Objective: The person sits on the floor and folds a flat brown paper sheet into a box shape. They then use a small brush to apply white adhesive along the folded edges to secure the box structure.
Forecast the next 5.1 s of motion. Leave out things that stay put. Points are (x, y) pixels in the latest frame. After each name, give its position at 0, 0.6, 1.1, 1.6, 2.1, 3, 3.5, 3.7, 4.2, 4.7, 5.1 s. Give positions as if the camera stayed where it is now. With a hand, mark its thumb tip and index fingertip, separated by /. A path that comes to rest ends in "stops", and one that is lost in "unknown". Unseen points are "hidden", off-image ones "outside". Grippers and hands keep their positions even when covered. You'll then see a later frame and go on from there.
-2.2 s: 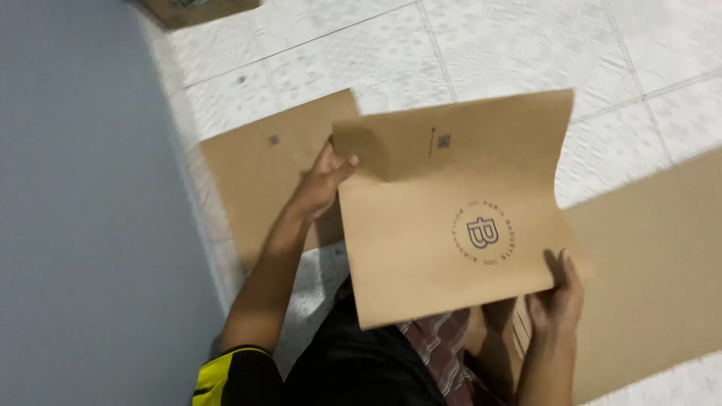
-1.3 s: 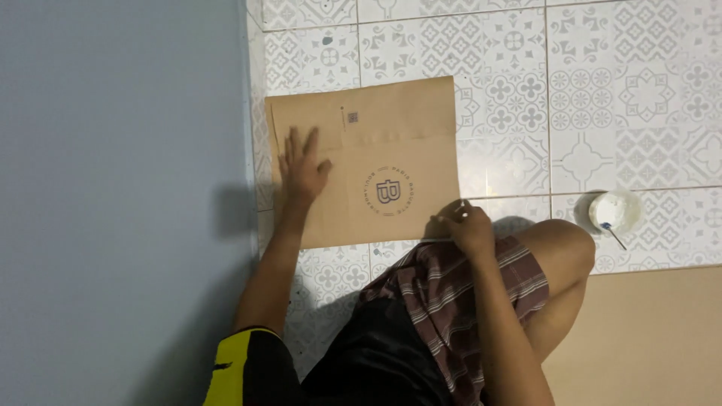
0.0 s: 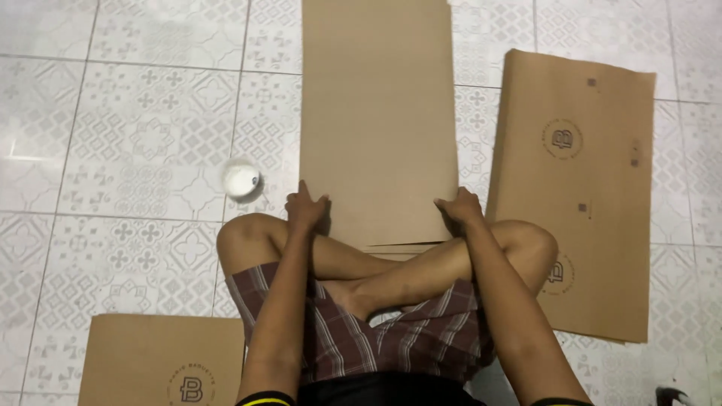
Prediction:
brown paper sheet with logo: (378, 118) (378, 118) (374, 130) (379, 116) (367, 142) (373, 233) (374, 224) (374, 227) (378, 234) (374, 174) (390, 237)
left hand: (328, 196)/(301, 182) (333, 201)/(314, 188) (324, 195)/(306, 183) (338, 201)/(316, 191) (298, 213)/(295, 191) (296, 186)/(280, 170) (289, 174)/(287, 167) (290, 174)/(286, 168) (292, 175)/(287, 168) (255, 139)/(251, 129) (262, 161)/(257, 166)
right hand: (437, 201)/(459, 191) (433, 200)/(450, 188) (451, 188)/(451, 183) (464, 178)/(465, 175) (453, 197)/(460, 187) (424, 177)/(436, 176) (426, 169)/(432, 155) (423, 155)/(433, 153) (426, 159)/(433, 152) (475, 135)/(480, 126) (478, 161)/(474, 163)

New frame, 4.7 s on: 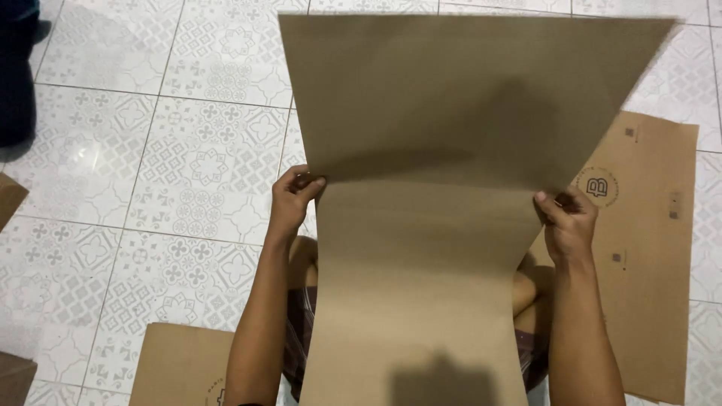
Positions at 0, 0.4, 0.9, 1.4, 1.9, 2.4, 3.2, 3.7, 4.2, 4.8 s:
brown paper sheet with logo: (426, 214) (436, 283) (429, 298) (422, 303) (419, 305) stops
left hand: (322, 182)/(319, 170) (326, 203)/(322, 209) (305, 224)/(311, 230) (325, 227)/(333, 230) (354, 248)/(353, 219) (364, 244)/(361, 231) (395, 245)/(393, 235) (408, 248)/(404, 238) (424, 252)/(421, 244) (429, 252)/(427, 245)
right hand: (539, 195)/(546, 186) (540, 223)/(535, 224) (549, 244)/(516, 240) (437, 282)/(435, 216) (440, 273)/(431, 228) (441, 274)/(432, 230) (429, 262)/(425, 233) (429, 259)/(429, 241) (435, 260)/(438, 244) (459, 264)/(462, 245)

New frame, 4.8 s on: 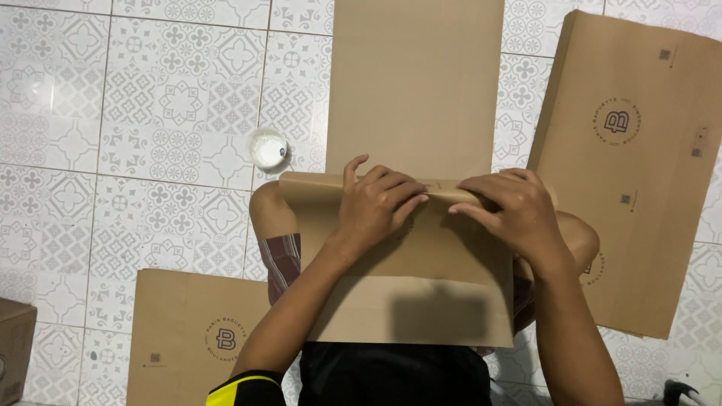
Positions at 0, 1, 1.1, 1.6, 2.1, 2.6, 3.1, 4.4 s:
brown paper sheet with logo: (406, 255) (412, 258) (412, 257) (417, 257) (412, 257) (411, 257) (413, 257) (390, 243)
left hand: (423, 196)/(422, 188) (465, 205)/(461, 196) (460, 201)/(459, 195) (475, 202)/(474, 195) (502, 212)/(501, 204) (514, 208)/(510, 203) (413, 191)/(415, 181) (310, 171)/(308, 170)
right hand: (456, 209)/(461, 188) (477, 214)/(482, 196) (480, 216)/(487, 195) (501, 215)/(509, 199) (497, 219)/(510, 207) (508, 211)/(517, 206) (531, 203)/(536, 198) (395, 177)/(396, 164)

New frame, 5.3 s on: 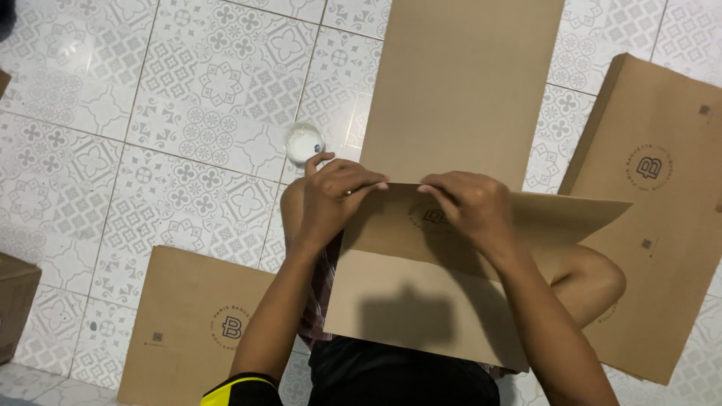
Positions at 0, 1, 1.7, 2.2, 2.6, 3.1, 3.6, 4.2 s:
brown paper sheet with logo: (438, 262) (453, 251) (439, 214) (442, 181) (444, 184) (440, 191) (446, 189) (452, 186)
left hand: (385, 185)/(386, 179) (365, 138)/(373, 132) (434, 167)/(432, 140) (466, 113)/(468, 93) (431, 107)/(424, 87) (380, 101)/(370, 84) (360, 206)/(374, 198) (362, 178)/(358, 187)
right hand: (427, 188)/(425, 184) (598, 186)/(596, 180) (449, 166)/(466, 140) (463, 114)/(466, 93) (481, 119)/(494, 104) (524, 131)/(545, 127) (532, 246)/(515, 220) (537, 221)/(538, 225)

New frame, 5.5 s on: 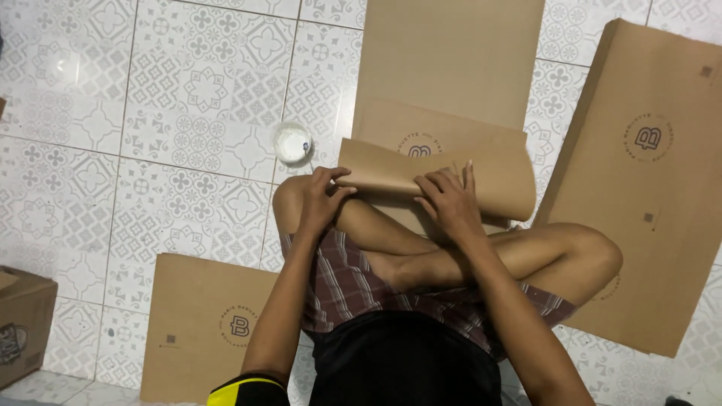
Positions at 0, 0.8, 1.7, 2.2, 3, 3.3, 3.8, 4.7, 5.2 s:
left hand: (357, 191)/(348, 171) (365, 193)/(365, 185) (378, 197)/(377, 193) (382, 190)/(381, 188) (408, 199)/(408, 195) (415, 200)/(415, 196) (428, 207)/(428, 200) (449, 207)/(449, 203) (469, 209)/(470, 200)
right hand: (420, 198)/(415, 179) (398, 202)/(393, 190) (395, 199)/(390, 193) (412, 202)/(412, 186) (428, 207)/(430, 191) (432, 208)/(435, 191) (447, 215)/(452, 196) (466, 216)/(474, 197) (483, 216)/(490, 201)

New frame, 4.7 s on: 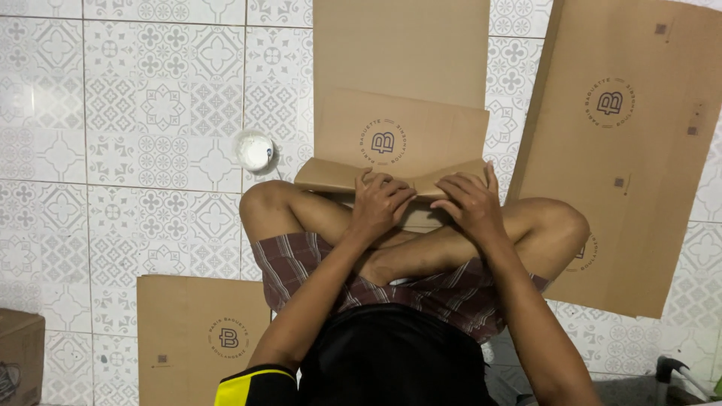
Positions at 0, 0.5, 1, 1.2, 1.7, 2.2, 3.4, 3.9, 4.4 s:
brown paper sheet with logo: (398, 149) (398, 146) (400, 144) (398, 143) (397, 141) (398, 139) (382, 107) (397, 102) (397, 100)
left hand: (412, 197)/(412, 193) (431, 197)/(432, 187) (445, 195)/(444, 193) (452, 196)/(450, 190) (456, 195)/(455, 191) (466, 199)/(464, 194) (367, 160)/(360, 125) (383, 134)/(384, 107) (428, 195)/(428, 173)
right hand: (432, 204)/(437, 184) (450, 202)/(454, 185) (460, 201)/(466, 184) (462, 202)/(466, 187) (472, 200)/(476, 187) (475, 199)/(473, 195) (451, 191)/(455, 187) (418, 199)/(420, 170) (422, 194)/(434, 160)

